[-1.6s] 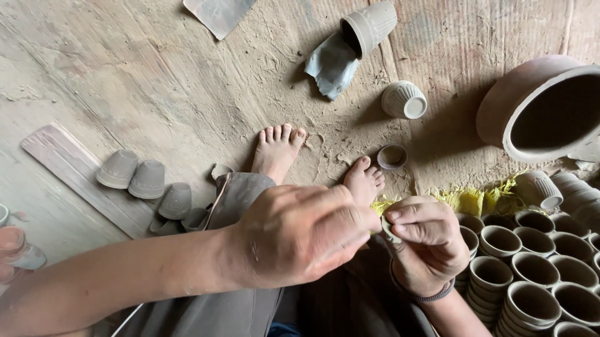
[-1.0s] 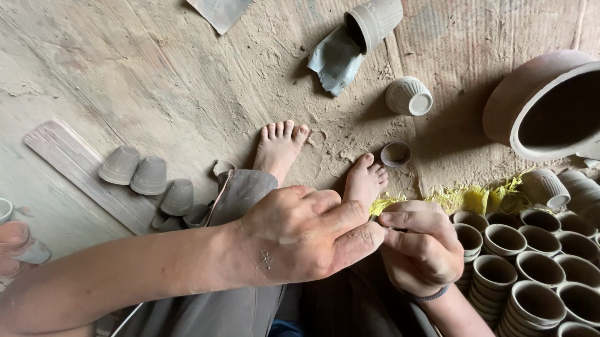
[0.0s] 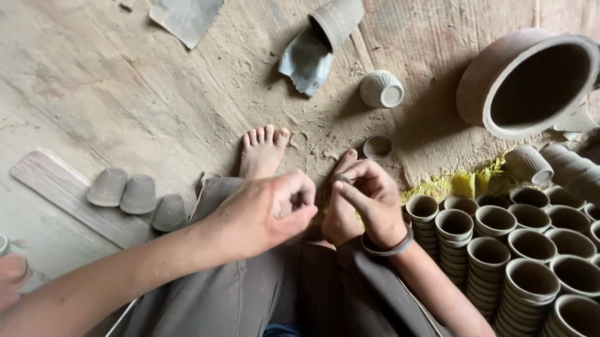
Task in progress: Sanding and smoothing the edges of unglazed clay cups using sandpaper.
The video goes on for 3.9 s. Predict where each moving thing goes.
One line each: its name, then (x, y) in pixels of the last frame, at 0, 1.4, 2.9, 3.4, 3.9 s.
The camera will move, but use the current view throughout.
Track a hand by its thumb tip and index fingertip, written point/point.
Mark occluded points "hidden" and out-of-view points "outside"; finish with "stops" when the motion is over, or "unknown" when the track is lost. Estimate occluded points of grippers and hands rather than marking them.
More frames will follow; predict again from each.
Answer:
crumpled blue sandpaper: (306, 63) (306, 63) (234, 50) (240, 70) (297, 153)
ribbed clay cup: (337, 21) (337, 21) (313, 43) (296, 147) (330, 162)
left hand: (312, 215)/(308, 206) (218, 28)/outside (261, 66)/(261, 52) (259, 92)/(268, 70) (321, 169)/(342, 119)
right hand: (341, 183)/(346, 178) (368, 106)/(380, 69) (329, 62)/(326, 18) (359, 144)/(310, 131) (356, 141)/(331, 137)

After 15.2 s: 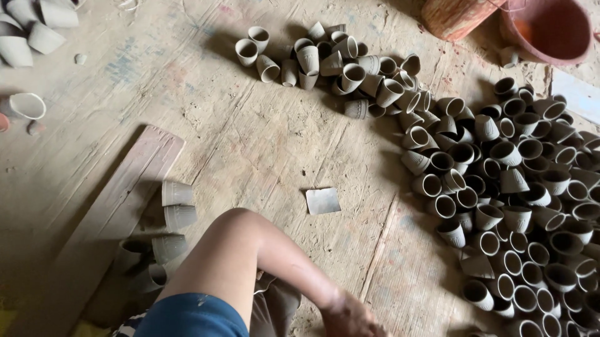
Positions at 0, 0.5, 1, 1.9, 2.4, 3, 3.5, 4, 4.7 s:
crumpled blue sandpaper: hidden (380, 332) outside (319, 287) hidden hidden (274, 328) (316, 305) (313, 304)
ribbed clay cup: hidden hidden hidden hidden hidden (382, 251) (301, 325) outside outside
ribbed clay cup: hidden hidden hidden hidden hidden (377, 228) (300, 294) hidden hidden
left hand: outside (388, 319)/(384, 313) outside (329, 275)/(320, 281) unknown

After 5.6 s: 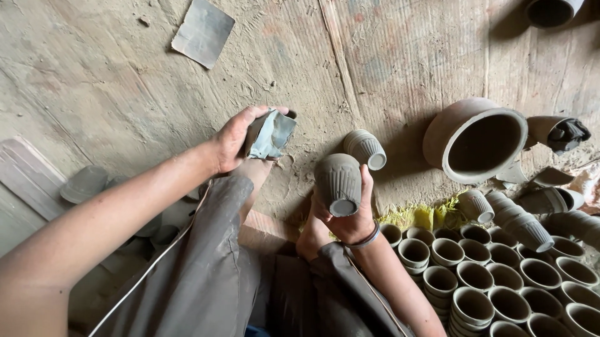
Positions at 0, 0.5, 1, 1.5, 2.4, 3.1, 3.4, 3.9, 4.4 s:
crumpled blue sandpaper: (271, 135) (271, 135) (270, 136) (271, 137) (260, 147) (233, 153) (241, 171) (248, 175) (242, 179)
ribbed clay cup: (338, 184) (339, 186) (339, 183) (351, 163) (346, 165) (344, 171) (341, 173) (340, 179) (374, 233)
ribbed clay cup: (290, 115) (290, 115) (290, 115) (290, 115) (279, 132) (270, 143) (283, 170) (293, 175) (286, 168)
left hand: (261, 106)/(285, 111) (262, 107)/(284, 112) (262, 109)/(284, 114) (264, 111)/(284, 115) (275, 139)/(275, 127) (247, 135)/(269, 133) (254, 155)/(282, 155) (262, 162)/(288, 161) (261, 164)/(286, 164)
right hand: (370, 164)/(317, 178) (369, 164)/(319, 178) (367, 164)/(321, 183) (353, 170)/(343, 180) (371, 167)/(337, 170) (366, 170)/(337, 175) (363, 171)/(333, 178) (363, 173)/(334, 191) (424, 209)/(367, 188)

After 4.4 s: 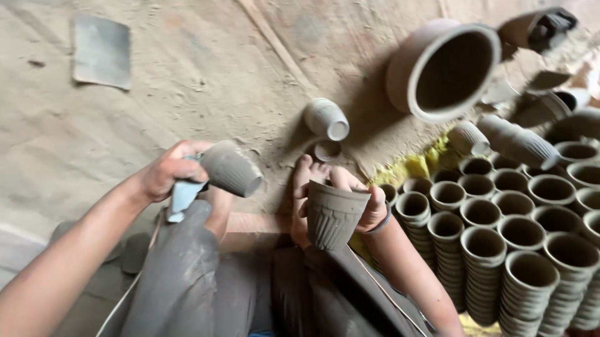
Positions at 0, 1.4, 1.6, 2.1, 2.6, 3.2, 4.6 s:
crumpled blue sandpaper: (184, 196) (191, 190) (194, 190) (195, 189) (206, 183) (216, 175) (268, 156)
ribbed clay cup: (335, 214) (480, 141) stops
ribbed clay cup: (231, 168) (233, 165) (235, 165) (236, 163) (239, 153) (289, 165) (298, 149)
left hand: (197, 175)/(232, 163) (205, 171)/(230, 159) (207, 170)/(231, 158) (209, 169)/(231, 158) (217, 162)/(235, 153) (229, 151)/(249, 145) (259, 141)/(272, 111)
right hand: (379, 176)/(317, 167) (479, 163)/(512, 152) (498, 159)/(498, 155) (489, 162)/(492, 157) (424, 145)/(419, 138) (313, 151)/(290, 152) (300, 147)/(296, 134)

